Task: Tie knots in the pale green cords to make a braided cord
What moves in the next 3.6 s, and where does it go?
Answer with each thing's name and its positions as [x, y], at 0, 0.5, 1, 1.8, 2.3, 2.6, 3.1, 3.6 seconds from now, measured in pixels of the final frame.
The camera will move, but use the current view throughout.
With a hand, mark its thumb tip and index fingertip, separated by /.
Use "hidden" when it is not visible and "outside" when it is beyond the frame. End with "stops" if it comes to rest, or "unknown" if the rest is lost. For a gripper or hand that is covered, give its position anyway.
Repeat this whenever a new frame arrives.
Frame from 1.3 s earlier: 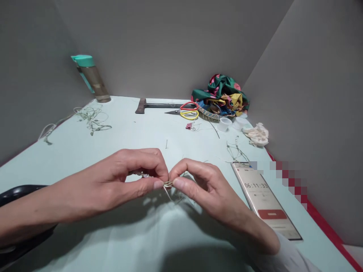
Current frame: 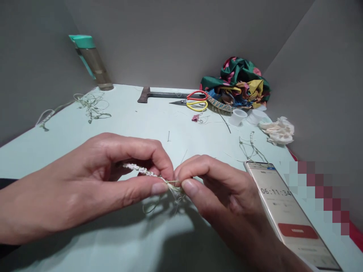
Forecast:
pale green braided cord with white beads: [152, 174] [153, 175] [157, 170] [161, 178] [164, 171] [167, 168] [179, 166] [188, 162]
left hand: [172, 177]/[160, 193] [159, 176]/[157, 201] [167, 173]/[161, 187] unknown
right hand: [178, 179]/[177, 197] [182, 184]/[182, 210] [182, 171]/[188, 193] [155, 178]/[166, 184] [173, 194]/[177, 205] [173, 198]/[176, 208] [171, 188]/[180, 199] [179, 177]/[183, 190]

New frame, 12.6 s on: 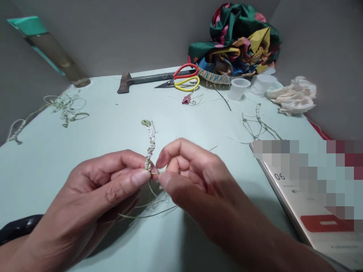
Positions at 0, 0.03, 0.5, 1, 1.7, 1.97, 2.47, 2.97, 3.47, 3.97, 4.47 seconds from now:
pale green braided cord with white beads: [150, 153] [150, 153] [158, 156] [166, 158] [173, 153] [171, 154] [173, 152] [168, 153] [152, 150] [148, 149] [152, 151]
left hand: [151, 167]/[151, 180] [150, 167]/[150, 179] [149, 166]/[148, 179] [153, 172]/[152, 186] [141, 178]/[152, 181] unknown
right hand: [151, 178]/[162, 178] [149, 181]/[158, 184] [153, 192]/[170, 204] [150, 176]/[158, 170] [154, 170]/[166, 176] [150, 172]/[172, 179] [141, 156]/[161, 167] [148, 160]/[162, 173] [154, 179]/[159, 190] [166, 170]/[163, 191] [159, 179]/[155, 201]

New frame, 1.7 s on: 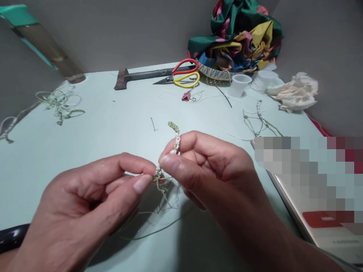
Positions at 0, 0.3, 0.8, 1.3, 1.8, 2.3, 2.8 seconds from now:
pale green braided cord with white beads: [175, 150] [174, 151] [175, 149] [170, 150] [153, 147] [148, 146] [153, 148]
right hand: [156, 168]/[169, 175] [151, 170]/[175, 178] [142, 154]/[163, 165] [149, 158]/[165, 171] [155, 178]/[161, 190] [168, 168]/[166, 190] [161, 178]/[157, 201]

